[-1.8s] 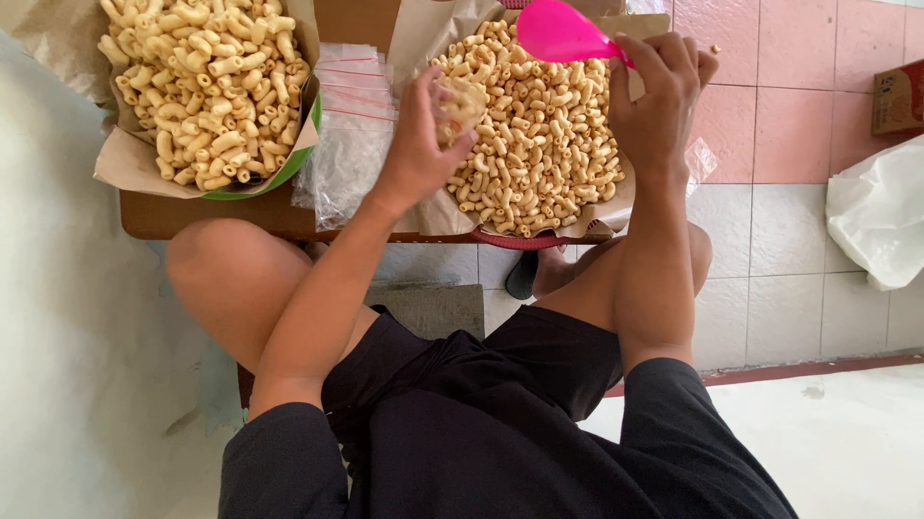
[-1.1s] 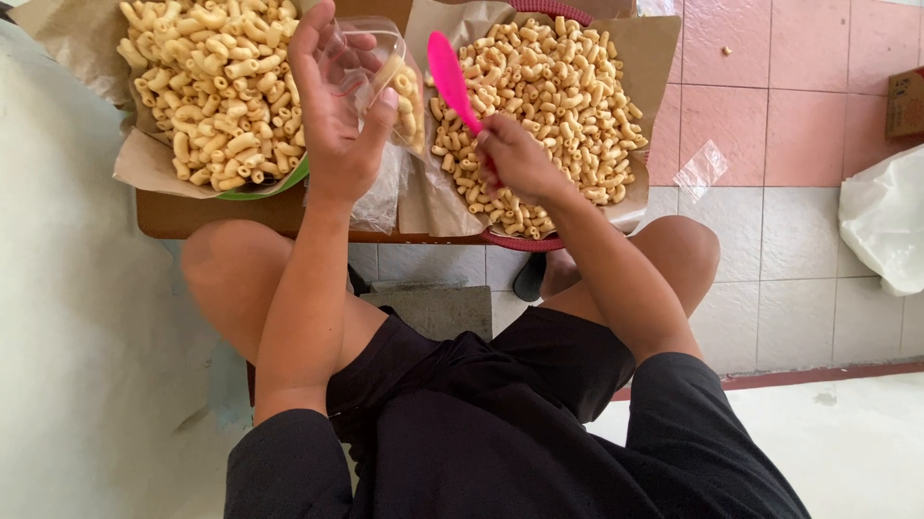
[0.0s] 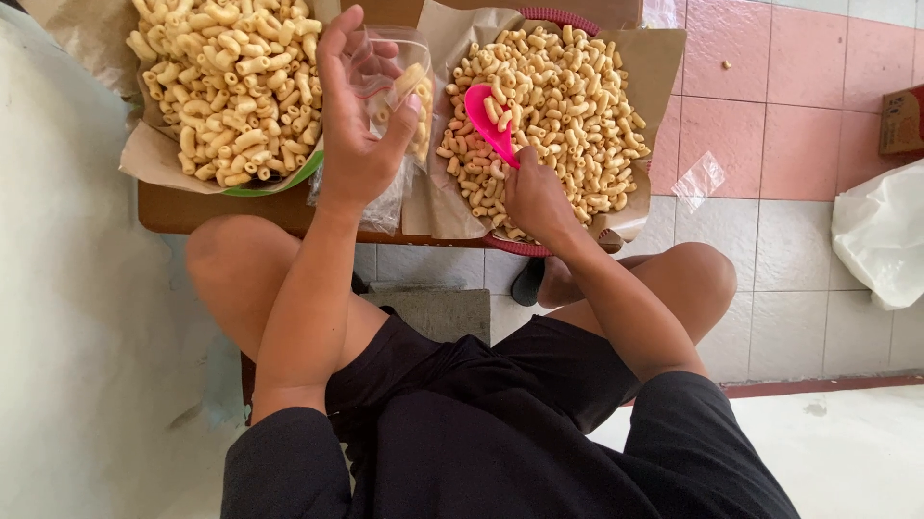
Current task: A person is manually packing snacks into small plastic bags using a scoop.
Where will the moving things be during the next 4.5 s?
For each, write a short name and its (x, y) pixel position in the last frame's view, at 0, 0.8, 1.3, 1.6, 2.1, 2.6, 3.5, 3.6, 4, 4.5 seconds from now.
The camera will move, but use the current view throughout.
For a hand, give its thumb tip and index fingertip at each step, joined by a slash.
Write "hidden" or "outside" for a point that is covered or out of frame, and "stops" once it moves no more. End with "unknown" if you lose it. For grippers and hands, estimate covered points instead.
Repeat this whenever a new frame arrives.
pink plastic scoop: (492, 125) (549, 91) (513, 95) (580, 48) (694, 92) (654, 116) (643, 113) (641, 106) (595, 81) (530, 94)
small clear zip bag of snacks: (396, 98) (450, 126) (468, 121) (474, 109) (445, 110) (450, 107) (469, 118) (471, 119) (484, 134) (488, 128)
left hand: (411, 97)/(361, 17) (476, 139)/(456, 73) (488, 136)/(465, 70) (487, 127)/(461, 53) (457, 119)/(419, 37) (463, 120)/(426, 41) (482, 139)/(458, 66) (488, 139)/(464, 70) (497, 150)/(478, 82) (502, 145)/(477, 78)
right hand: (512, 168)/(510, 168) (591, 115)/(598, 137) (542, 126)/(557, 118) (620, 91)/(616, 96) (728, 114)/(729, 107) (701, 123)/(680, 127) (694, 120)/(678, 125) (690, 112)/(674, 118) (644, 93)/(634, 87) (578, 98)/(578, 86)

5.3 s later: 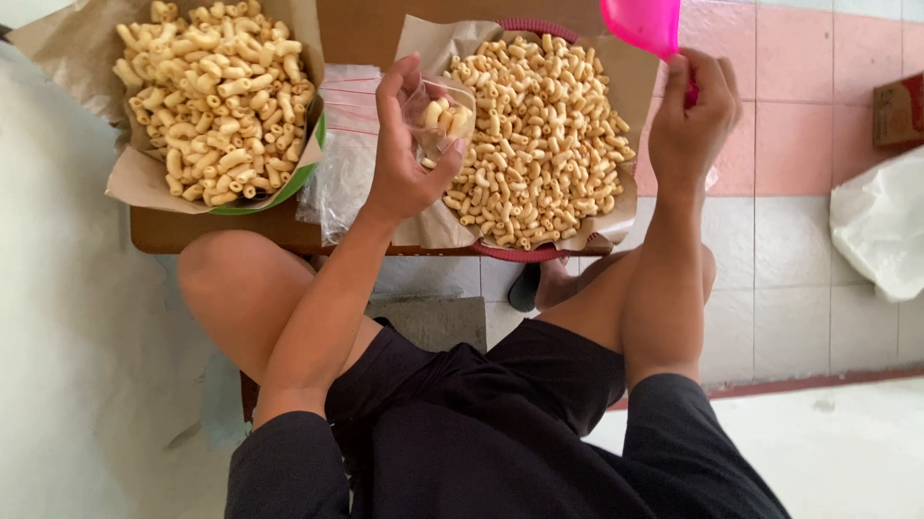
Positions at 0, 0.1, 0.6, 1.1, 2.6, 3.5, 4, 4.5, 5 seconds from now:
pink plastic scoop: (650, 23) (659, 38) (481, 104) (491, 119) (505, 173) (666, 111) (645, 131) (636, 139) (573, 95)
small clear zip bag of snacks: (440, 120) (440, 120) (451, 129) (465, 152) (484, 132) (443, 107) (445, 105) (460, 108) (482, 140)
left hand: (458, 140)/(418, 63) (453, 140)/(413, 59) (484, 142)/(443, 88) (470, 132)/(467, 134) (521, 183)/(488, 108) (470, 126)/(440, 82) (473, 129)/(443, 84) (481, 144)/(457, 104) (484, 170)/(467, 132)
right hand: (682, 59)/(670, 56) (634, 70)/(637, 65) (476, 149)/(488, 138) (495, 139)/(489, 99) (502, 162)/(512, 162) (699, 132)/(693, 125) (691, 158)/(664, 159) (697, 154)/(670, 151) (627, 115)/(616, 98)

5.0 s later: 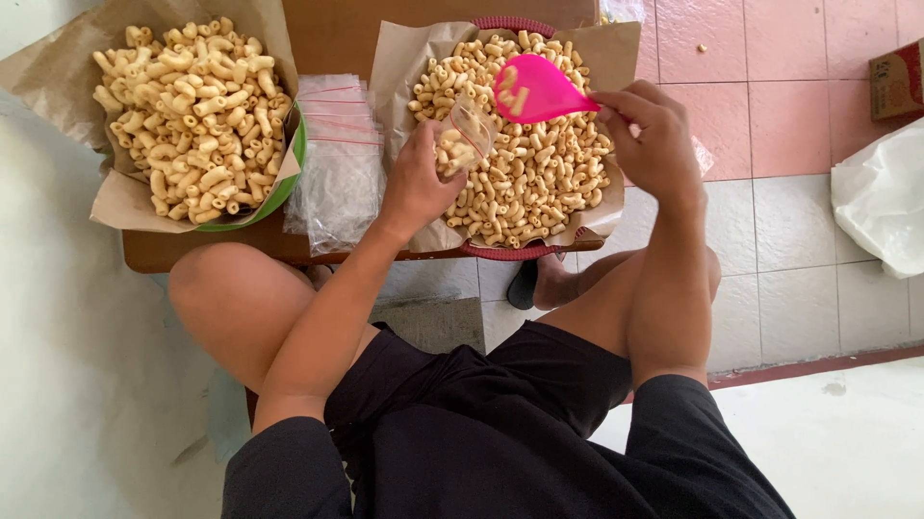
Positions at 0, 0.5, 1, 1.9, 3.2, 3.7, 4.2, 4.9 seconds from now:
pink plastic scoop: (546, 92) (505, 85) (617, 50) (615, 127) (584, 132) (528, 93) (497, 94) (598, 21)
small clear zip bag of snacks: (461, 143) (455, 137) (410, 120) (419, 116) (440, 123) (454, 138) (446, 133) (421, 118)
left hand: (465, 173)/(445, 136) (462, 170)/(438, 122) (444, 148)/(408, 105) (452, 146)/(417, 104) (460, 158)/(431, 112) (461, 173)/(432, 126) (450, 167)/(418, 117) (456, 146)/(415, 103)
right hand: (601, 109)/(589, 92) (561, 95)/(556, 78) (663, 76)/(659, 67) (670, 137)/(648, 133) (647, 135)/(621, 130) (591, 103)/(575, 90) (556, 101)/(547, 94) (654, 52)/(645, 41)

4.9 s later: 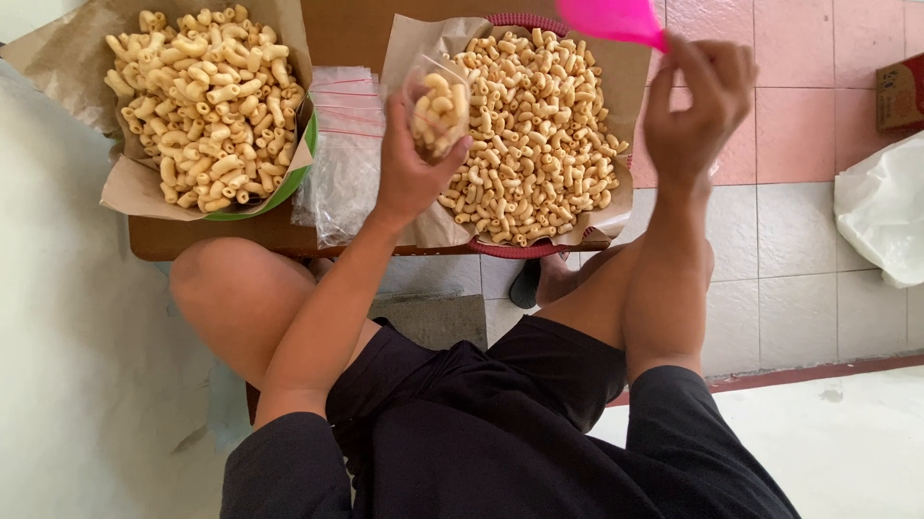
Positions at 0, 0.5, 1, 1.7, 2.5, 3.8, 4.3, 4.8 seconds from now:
pink plastic scoop: (618, 17) (626, 120) (607, 140) (599, 126) (619, 137) (590, 144) (579, 133) (571, 104)
small clear zip bag of snacks: (437, 110) (425, 107) (432, 108) (434, 108) (435, 106) (438, 106) (444, 110) (460, 126)
left hand: (471, 140)/(432, 94) (463, 136)/(419, 89) (469, 137)/(427, 94) (467, 138)/(430, 91) (467, 139)/(430, 93) (468, 139)/(432, 92) (474, 144)/(439, 100) (471, 163)/(441, 109)
right hand: (674, 50)/(665, 39) (675, 133)/(657, 129) (665, 139)/(635, 142) (664, 134)/(641, 127) (683, 135)/(656, 133) (643, 138)/(620, 139) (631, 129)/(613, 128) (627, 111)/(615, 101)

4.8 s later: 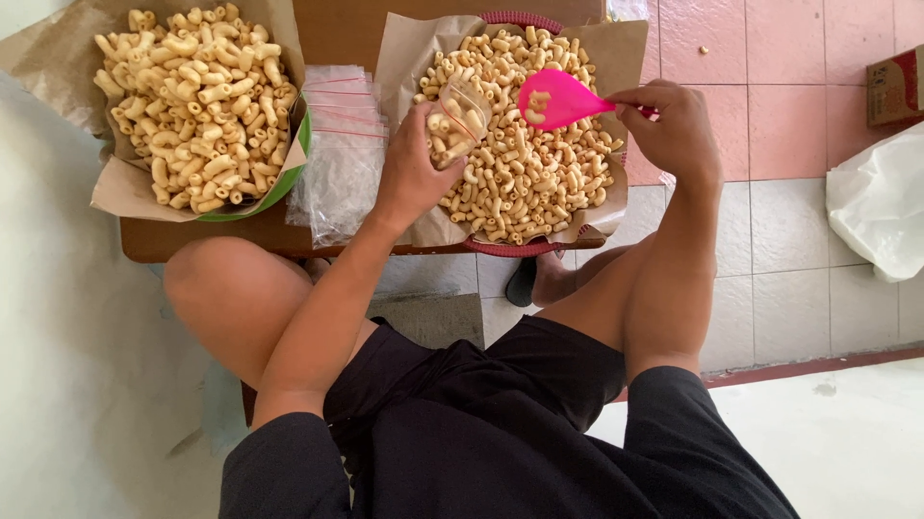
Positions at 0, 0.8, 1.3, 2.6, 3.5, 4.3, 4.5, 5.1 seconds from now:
pink plastic scoop: (566, 101) (626, 22) (644, 103) (589, 118) (516, 64) (652, 9) (636, 59) (617, 50)
small clear zip bag of snacks: (455, 124) (454, 115) (441, 111) (446, 118) (451, 115) (438, 103) stops
left hand: (466, 161)/(436, 107) (477, 151)/(444, 90) (472, 145)/(435, 91) (464, 152)/(431, 102) (466, 156)/(433, 94) (469, 141)/(428, 85) (467, 141)/(426, 86) (469, 144)/(434, 93)
right hand: (623, 108)/(610, 98) (678, 47)/(674, 32) (681, 117)/(676, 108) (647, 122)/(630, 117) (574, 82)/(571, 74) (692, 52)/(695, 34) (679, 84)/(681, 67) (655, 83)/(656, 64)

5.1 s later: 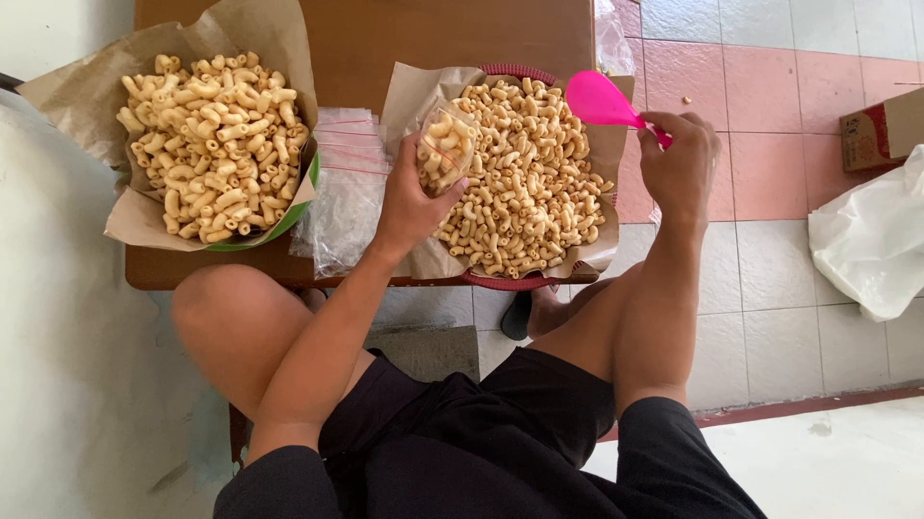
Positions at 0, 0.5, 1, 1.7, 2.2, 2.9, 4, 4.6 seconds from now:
pink plastic scoop: (606, 104) (581, 90) (627, 136) (583, 172) (571, 163) (506, 118) (616, 141) (586, 170)
small clear zip bag of snacks: (445, 147) (449, 150) (440, 146) (440, 148) (450, 154) (460, 165) (436, 150) (442, 154)
right hand: (641, 133)/(642, 117) (625, 118)/(621, 106) (663, 154)/(658, 147) (631, 172)/(618, 169) (627, 171)/(613, 163) (569, 130)/(561, 119) (642, 159)/(651, 152) (592, 180)/(594, 158)

